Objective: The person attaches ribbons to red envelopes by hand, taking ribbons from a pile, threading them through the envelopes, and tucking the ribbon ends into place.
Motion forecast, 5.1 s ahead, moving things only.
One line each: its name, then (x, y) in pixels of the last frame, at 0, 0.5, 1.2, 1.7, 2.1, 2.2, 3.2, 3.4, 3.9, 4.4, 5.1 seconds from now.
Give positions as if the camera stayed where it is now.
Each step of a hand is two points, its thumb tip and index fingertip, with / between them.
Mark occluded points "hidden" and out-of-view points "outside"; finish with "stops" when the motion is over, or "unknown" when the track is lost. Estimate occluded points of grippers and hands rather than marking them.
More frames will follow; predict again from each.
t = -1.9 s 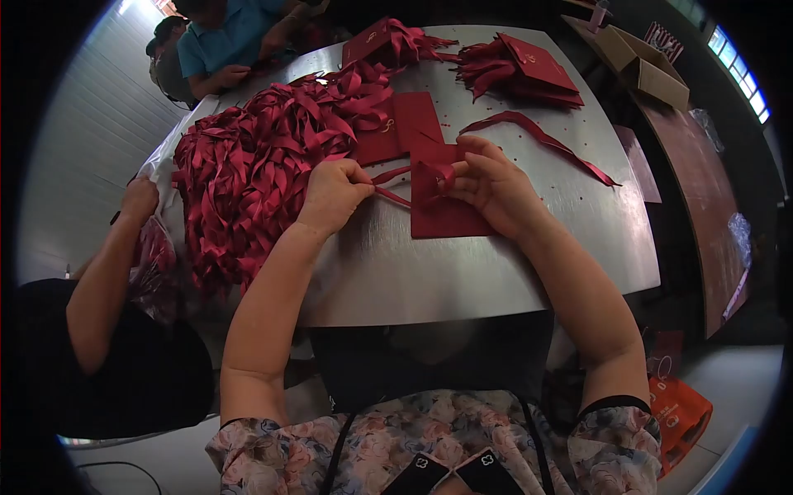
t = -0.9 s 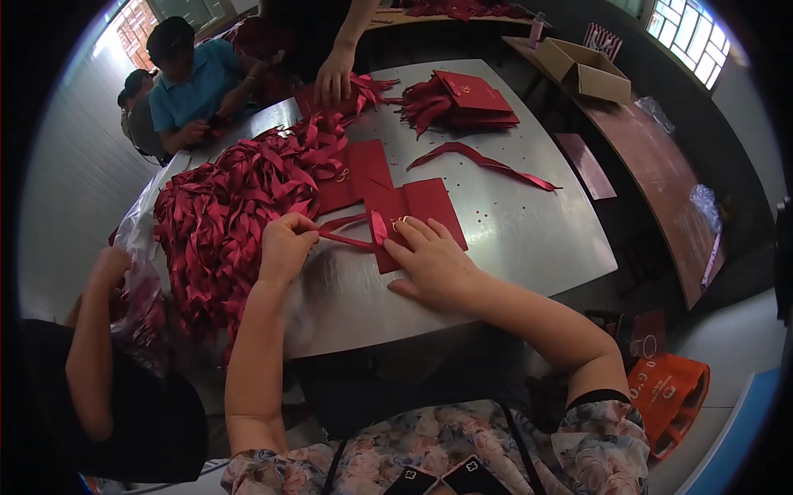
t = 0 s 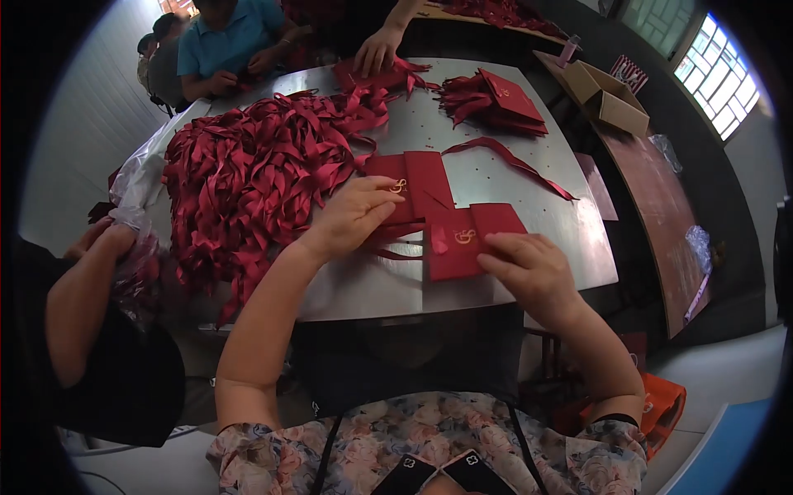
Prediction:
red envelope with gold logo: (476, 240) (446, 245) (442, 246) (441, 245) (441, 244) (440, 244) (440, 242) (444, 244) (441, 251) (439, 245) (448, 237)
red satin ribbon: (403, 241) (382, 257) (390, 245) hidden hidden hidden hidden hidden hidden hidden hidden
red satin ribbon: (512, 160) (512, 160) (526, 180) (497, 216) (497, 217) (496, 216) (495, 206) (498, 199) (505, 214) stops
left hand: (388, 204)/(393, 199) (370, 138)/(381, 142) (384, 224)/(388, 232) (403, 203)/(407, 208) (413, 203)/(416, 203) (413, 203)/(418, 200) (420, 202)/(420, 200) (413, 202)/(415, 202) (417, 215)/(417, 212) (408, 214)/(405, 211) (405, 223)/(414, 218)
right hand: (503, 272)/(487, 258) (486, 189)/(484, 171) (466, 161)/(464, 158) (452, 232)/(451, 222) (451, 232)/(451, 223) (451, 233)/(448, 222) (450, 229)/(448, 220) (446, 219)/(445, 212) (432, 216)/(433, 213) (425, 216)/(426, 214) (422, 211)/(423, 209)

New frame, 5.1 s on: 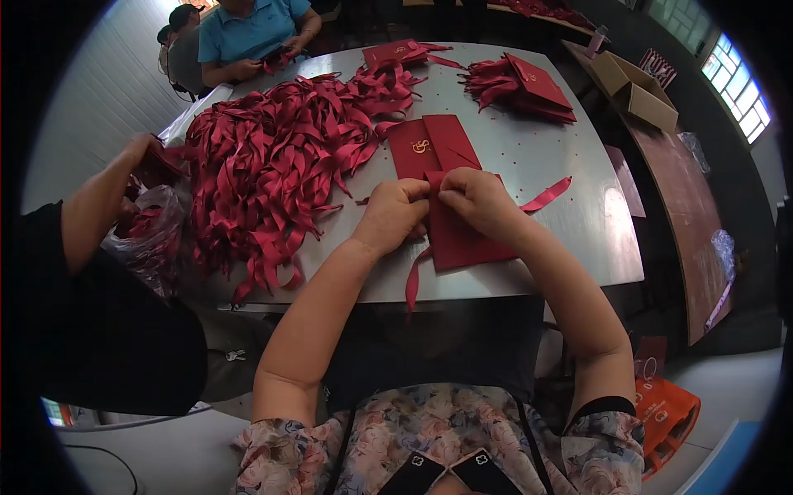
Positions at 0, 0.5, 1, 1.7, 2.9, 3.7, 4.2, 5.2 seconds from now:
red envelope with gold logo: (471, 222) (467, 226) (476, 226) (473, 210) (482, 205) (480, 201) (481, 203) (482, 194)
red satin ribbon: (530, 205) (537, 217) (463, 208) (510, 206) (482, 182) (478, 181) (479, 174) (474, 179)
left hand: (426, 205)/(436, 200) (420, 206)/(419, 204) (459, 273)/(443, 257) (429, 226)/(417, 217) (434, 207)/(431, 197) (449, 214)/(454, 184) (446, 185)/(447, 177) (445, 207)/(444, 196)
right hand: (443, 194)/(445, 191) (447, 219)/(459, 201) (455, 215)/(457, 193) (567, 237)/(566, 225) (469, 223)/(469, 217) (467, 219)/(466, 210) (472, 208)/(473, 199) (454, 228)/(450, 220)

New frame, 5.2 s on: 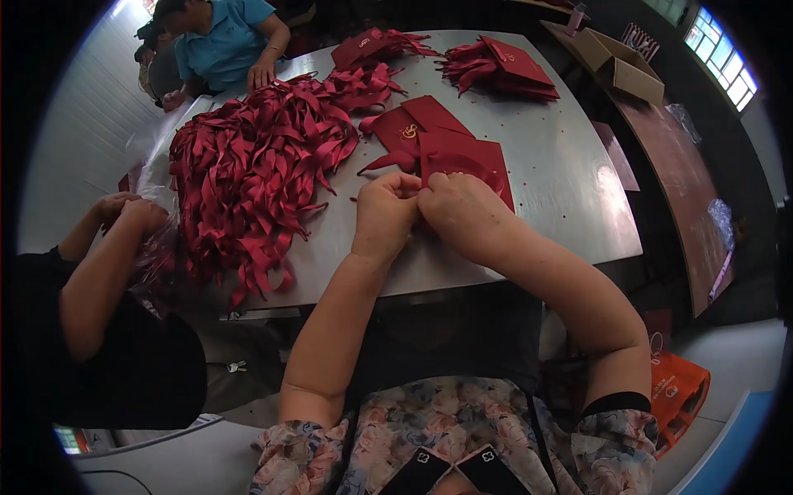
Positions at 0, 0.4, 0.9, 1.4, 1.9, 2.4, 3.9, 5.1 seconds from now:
red envelope with gold logo: (466, 178) (452, 191) (459, 197) (455, 196) (444, 201) (444, 191) stops
red satin ribbon: (456, 163) (438, 160) (464, 179) (455, 176) (438, 184) (427, 167) (416, 167) (377, 181)
left hand: (429, 195)/(427, 184) (415, 205)/(420, 185) (425, 217)/(434, 201) (418, 218)/(431, 212) (397, 224)/(396, 218) (370, 165)/(365, 163) (365, 172)/(364, 169) (333, 178)/(336, 177)
right hand: (440, 216)/(435, 208) (431, 209)/(435, 201) (479, 156)/(482, 151) (463, 162)/(462, 154) (452, 182)/(448, 157) (454, 176)/(446, 150) (450, 180)/(444, 157) (418, 214)/(412, 171)

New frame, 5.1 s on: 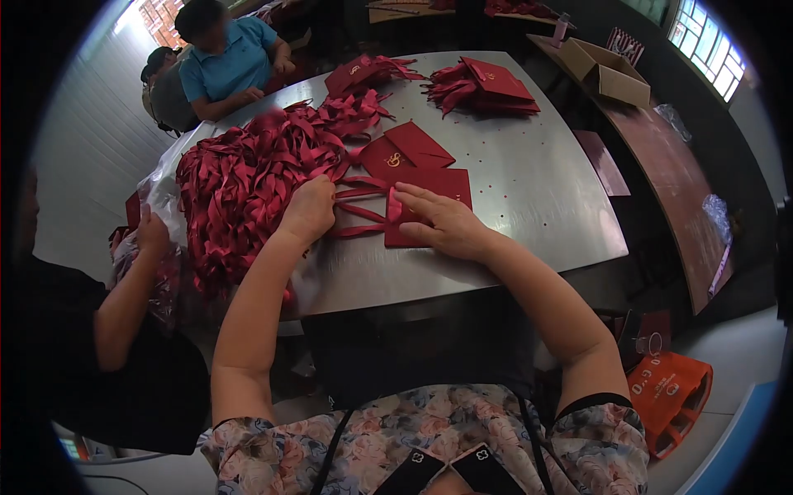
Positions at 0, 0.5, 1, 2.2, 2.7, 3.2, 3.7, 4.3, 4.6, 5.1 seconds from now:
red envelope with gold logo: (429, 208) (431, 208) (496, 241) (472, 65) stops
red satin ribbon: (369, 202) (370, 199) (435, 254) (424, 69) stops
red envelope with gold logo: (405, 152) (405, 152) (405, 152) (414, 178) (416, 188) (416, 188) (416, 188) (423, 179) (421, 179) (416, 180)
red satin ribbon: hidden hidden hidden hidden (298, 177) (410, 162) (382, 173) (502, 170) (493, 173) (482, 168)
left hand: (328, 199)/(330, 199) (325, 196)/(325, 194) (338, 168)/(344, 165) (392, 215)/(382, 215) (332, 182)/(310, 169) (355, 185)/(365, 177) (376, 169)/(374, 170) (378, 168)/(383, 176) (381, 158)/(384, 158) (380, 159)/(382, 157)
right hand: (403, 230)/(396, 191) (404, 255)/(405, 201) (521, 261)/(500, 235) (396, 168)/(398, 156) (301, 167)/(296, 165) (417, 160)/(422, 159) (386, 185)/(387, 181) (417, 152)/(419, 146) (412, 166)/(413, 160) (406, 173)/(406, 168)

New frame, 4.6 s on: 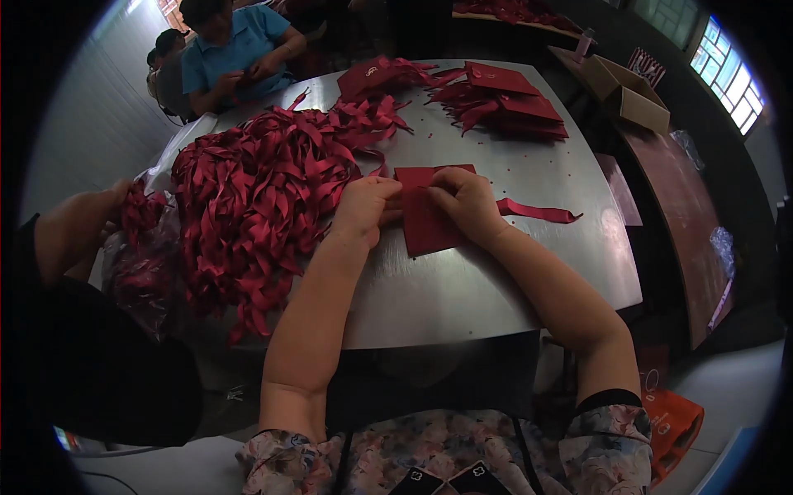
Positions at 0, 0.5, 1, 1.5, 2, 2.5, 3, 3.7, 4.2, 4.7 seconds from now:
red envelope with gold logo: (440, 208) (435, 210) (435, 207) (435, 209) (441, 204) (460, 215) (466, 224) (465, 232) (462, 214) (467, 237)
red satin ribbon: (520, 210) (509, 206) (513, 208) (512, 208) (523, 209) (531, 216) (540, 221) (494, 185) (446, 183) (451, 201)
left hand: (397, 181)/(401, 181) (396, 183)/(399, 180) (399, 177)/(405, 173) (407, 184)/(406, 179) (403, 176)/(410, 172) (424, 192)/(429, 192) (434, 201)/(436, 190) (423, 206)/(429, 200) (417, 198)/(426, 187) (418, 214)/(417, 210)
right hand: (432, 193)/(432, 187) (424, 202)/(425, 195) (425, 197)/(426, 192) (422, 203)/(421, 196) (435, 183)/(435, 183) (440, 193)/(444, 188) (448, 191)/(452, 188) (430, 219)/(430, 217) (432, 188)/(431, 186) (445, 231)/(442, 196)

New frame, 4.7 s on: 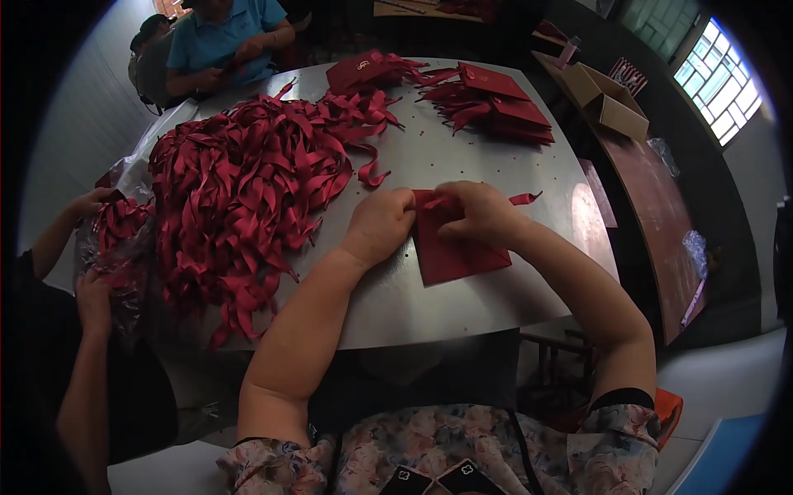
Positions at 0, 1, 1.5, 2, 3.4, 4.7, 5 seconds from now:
red envelope with gold logo: (460, 235) (445, 221) (450, 219) (449, 209) stops
red satin ribbon: (446, 199) (470, 188) (438, 192) (443, 181) (441, 177) (451, 189) (455, 191)
left hand: (413, 211)/(411, 207) (367, 190)/(361, 189) (409, 219)/(407, 223) (415, 225)/(410, 211) (414, 210)/(412, 202) (420, 221)/(427, 215) (422, 224)/(425, 222)
right hand: (440, 229)/(437, 194) (552, 192)/(544, 181) (463, 214)/(446, 198) (460, 212)/(453, 203) (444, 222)/(441, 215) (461, 189)/(461, 171) (477, 191)/(489, 196)

